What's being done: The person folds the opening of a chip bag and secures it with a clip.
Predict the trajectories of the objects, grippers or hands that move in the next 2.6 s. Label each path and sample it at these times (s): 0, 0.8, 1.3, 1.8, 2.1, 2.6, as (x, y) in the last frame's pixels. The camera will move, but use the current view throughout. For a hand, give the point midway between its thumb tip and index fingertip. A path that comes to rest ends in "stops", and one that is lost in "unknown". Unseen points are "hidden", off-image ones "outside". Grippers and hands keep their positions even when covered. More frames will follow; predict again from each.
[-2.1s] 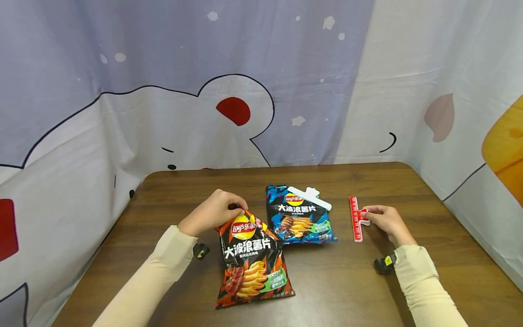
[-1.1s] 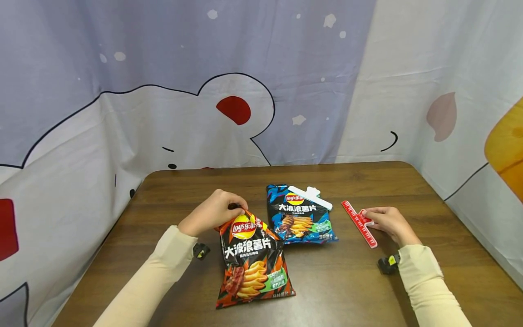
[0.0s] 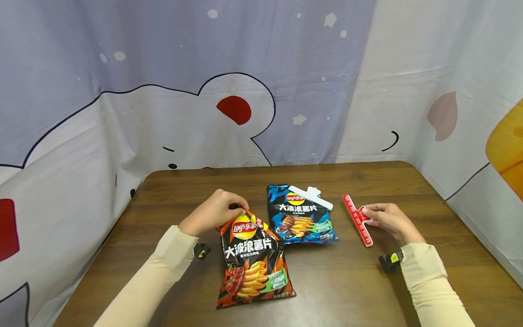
red and white bag clip: (359, 219) (349, 210) (337, 206) (323, 206) (317, 206) hidden
right hand: (360, 210) (350, 199) (339, 195) (326, 194) (319, 194) unknown

